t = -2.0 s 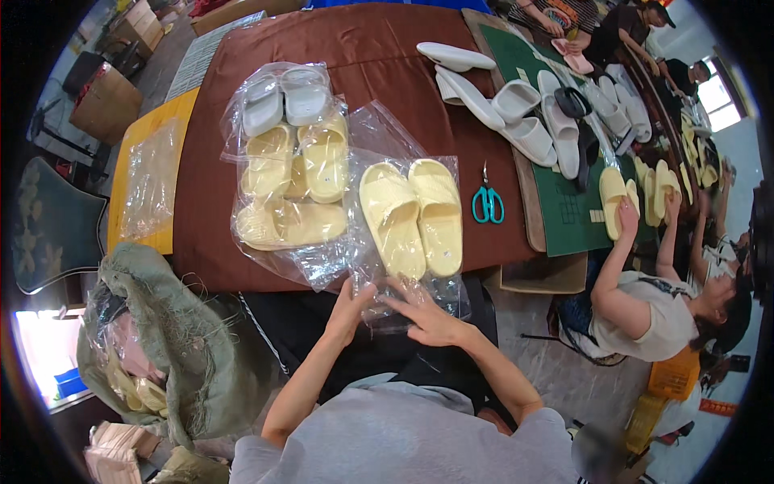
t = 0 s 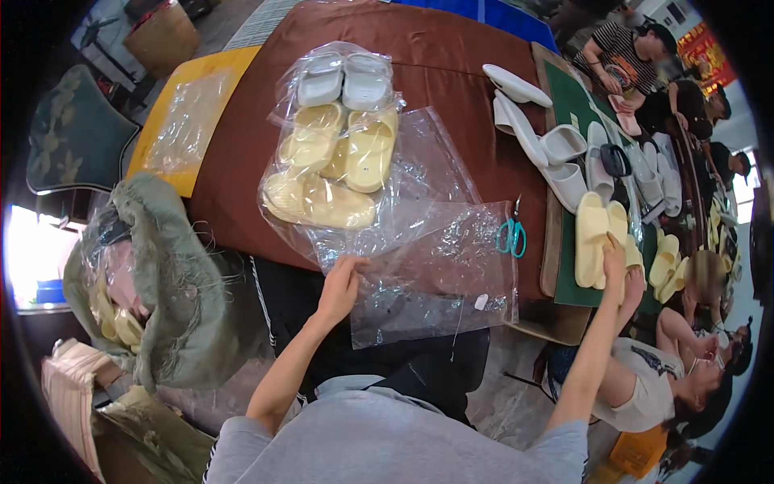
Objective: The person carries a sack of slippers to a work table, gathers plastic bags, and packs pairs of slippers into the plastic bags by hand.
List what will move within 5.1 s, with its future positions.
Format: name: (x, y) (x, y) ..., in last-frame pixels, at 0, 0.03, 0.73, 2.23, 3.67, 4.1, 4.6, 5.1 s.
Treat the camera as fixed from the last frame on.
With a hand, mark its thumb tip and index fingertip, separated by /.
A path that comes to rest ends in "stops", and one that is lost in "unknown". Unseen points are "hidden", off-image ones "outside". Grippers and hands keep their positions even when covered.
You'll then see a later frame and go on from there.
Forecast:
pair of white slippers: (345, 81) (345, 81) (333, 79) (424, 289) (486, 282) (593, 221) (590, 180) (590, 180)
clear plastic bag: (435, 272) (436, 272) (419, 290) hidden hidden hidden hidden hidden
clear plastic bag: (339, 82) (339, 82) (335, 80) (434, 289) (434, 276) (419, 275) (399, 323) (399, 323)
left hand: (364, 274)/(372, 260) (359, 277)/(364, 263) (379, 286)/(387, 265) (370, 258)/(367, 255) (345, 238)/(340, 237) (341, 239)/(335, 235) (350, 242)/(337, 224) (360, 254)/(368, 242)
right hand: (619, 256)/(622, 243) (605, 244)/(607, 230) (355, 107)/(358, 105) (437, 302)/(431, 284) (489, 297)/(483, 277) (608, 227)/(610, 208) (442, 158)/(448, 149) (398, 113)/(400, 100)

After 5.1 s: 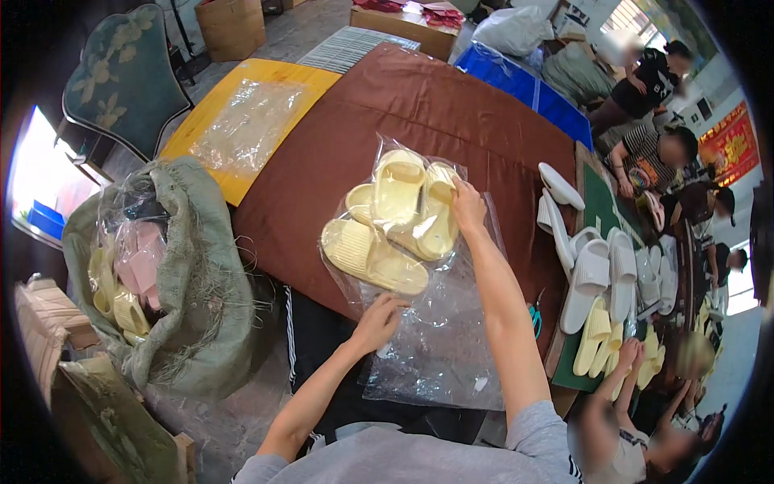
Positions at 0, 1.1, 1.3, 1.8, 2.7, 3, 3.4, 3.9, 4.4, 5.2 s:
pair of yellow slippers: (417, 201) (434, 320) (431, 319) (429, 319) (428, 318) (426, 321) (444, 338) (444, 334) (442, 333) (486, 352)
clear plastic bag: (415, 206) (440, 327) (441, 327) (441, 331) (440, 329) (436, 333) (447, 345) (442, 345) (444, 346) (457, 343)
left hand: (400, 314)/(409, 305) (391, 276)/(400, 285) (393, 285)/(392, 289) (395, 281)/(389, 288) (399, 286)/(389, 287) (396, 277)/(388, 283) (400, 281)/(397, 284) (389, 307)/(380, 303) (391, 315)/(383, 313) (396, 315)/(392, 314)
right hand: (458, 190)/(461, 178) (505, 303)/(490, 281) (528, 327)/(526, 313) (524, 357)/(500, 366) (456, 350)/(458, 321) (440, 333)/(436, 322) (455, 354)/(454, 341) (456, 350)/(455, 336) (453, 350)/(454, 335) (493, 361)/(497, 353)

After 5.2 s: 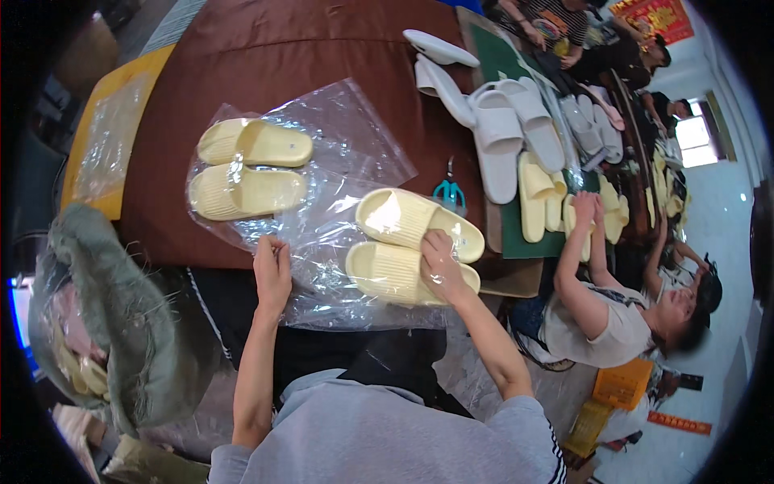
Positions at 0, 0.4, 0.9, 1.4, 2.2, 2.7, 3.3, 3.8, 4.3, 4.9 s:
pair of yellow slippers: (415, 248) (439, 250) (465, 235) (572, 138) (560, 119) stops
clear plastic bag: hidden hidden hidden (332, 247) (239, 259) (180, 149) (113, 143) (118, 141) (112, 137) (113, 135)
clear plastic bag: hidden hidden hidden (332, 248) (239, 259) (174, 150) (112, 142) (118, 140) (112, 137) (113, 135)
clear plastic bag: (369, 252) (351, 251) (329, 234) (331, 244) (237, 254) (178, 146) (113, 143) (118, 141) (112, 137) (113, 135)
left hand: (287, 247)/(282, 248) (267, 241)/(263, 243) (242, 236)/(239, 238) (248, 253)/(235, 238) (177, 235)/(181, 236) (115, 161)/(117, 155) (93, 196)/(92, 196) (102, 190)/(100, 197) (110, 172)/(91, 178) (159, 154)/(156, 147)
right hand: (421, 257)/(419, 247) (451, 259)/(448, 246) (478, 246)/(474, 233) (585, 147)/(588, 141) (370, 150)/(369, 144) (362, 171)/(360, 148) (361, 179)/(354, 156) (365, 177)/(357, 154) (366, 177)/(357, 155) (350, 174)/(349, 154)

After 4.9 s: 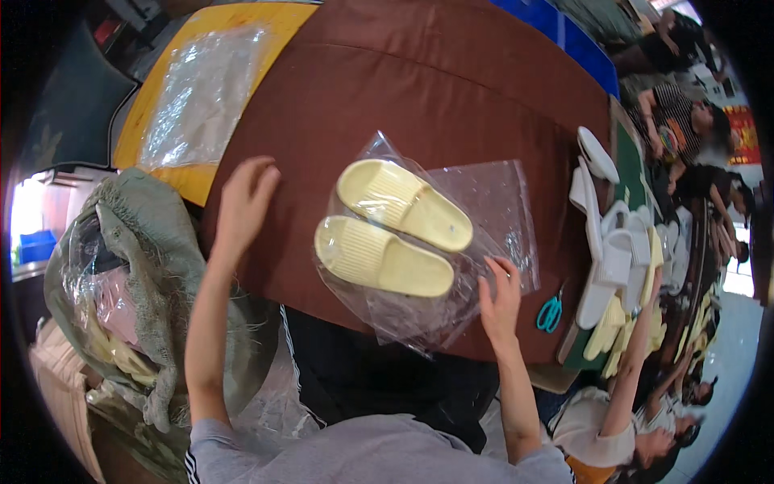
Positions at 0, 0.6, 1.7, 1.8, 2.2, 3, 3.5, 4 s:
pair of yellow slippers: (394, 230) (397, 238) (419, 279) (418, 279) (424, 278) (448, 330) (525, 329) (642, 269)
clear plastic bag: (409, 246) (412, 263) (438, 290) (437, 291) (427, 305) (410, 298) (387, 277) (424, 240)
left hand: (268, 175)/(262, 159) (335, 251)/(323, 240) (369, 308)/(357, 298) (367, 309)/(357, 302) (320, 314)/(314, 312) (322, 240)/(325, 238) (286, 264)/(289, 264) (328, 250)/(331, 250)
right hand: (487, 279)/(493, 260) (477, 281)/(481, 266) (418, 291)/(420, 267) (416, 285)/(416, 269) (428, 286)/(429, 274) (447, 344)/(451, 336) (531, 338)/(535, 327) (651, 276)/(654, 278)

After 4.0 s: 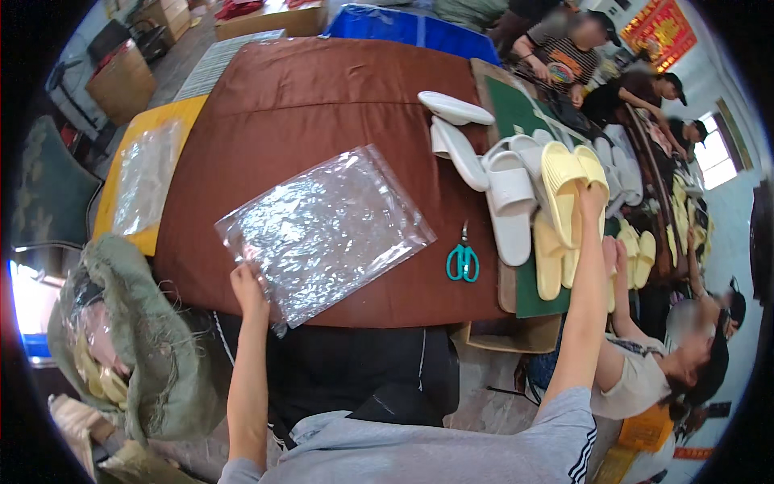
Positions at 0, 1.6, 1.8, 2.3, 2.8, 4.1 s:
pair of yellow slippers: (572, 188) (548, 212) stops
clear plastic bag: (324, 238) (329, 239) (317, 239) (319, 241) (304, 237) (147, 186)
clear plastic bag: (333, 236) (329, 239) (318, 239) (320, 241) (305, 237) (147, 186)
left hand: (245, 261)/(249, 263) (277, 278)/(271, 251) (263, 284)/(261, 258) (265, 315)/(267, 287) (252, 270)/(254, 236) (151, 229)/(131, 230)
right hand: (578, 185)/(586, 188) (418, 245)/(430, 241) (411, 251)/(424, 251) (413, 258)/(423, 257) (400, 256)/(408, 254) (267, 181)/(261, 178)

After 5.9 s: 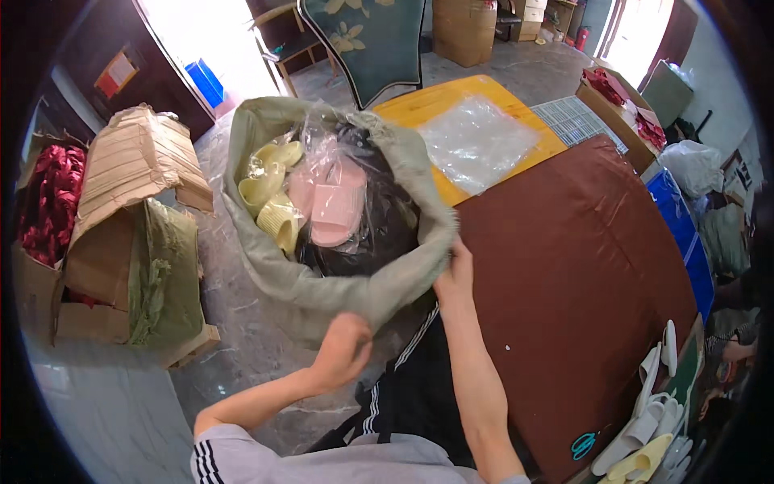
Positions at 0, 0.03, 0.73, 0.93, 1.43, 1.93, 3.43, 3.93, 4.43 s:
green woven sack of slippers: (339, 218) (348, 216) (339, 220) (327, 222) (352, 227) (352, 227) (366, 252) stops
black slippers in a clear bag: (369, 218) (369, 218) hidden hidden hidden (382, 223) (558, 343) (575, 349) (561, 379)
left hand: (368, 343)/(365, 331) (372, 353)/(373, 342) (397, 187)/(394, 178) (357, 244)/(354, 234) (402, 207)/(426, 183) (425, 208)/(420, 202) (544, 426)/(553, 423) (526, 398)/(551, 373) (526, 356)/(537, 339)
right hand: (435, 240)/(429, 222) (445, 242)/(438, 227) (414, 283)/(419, 254) (388, 323)/(383, 309) (463, 288)/(451, 280) (422, 259)/(442, 225) (564, 417)/(576, 405) (567, 400)/(571, 385) (549, 385)/(573, 370)

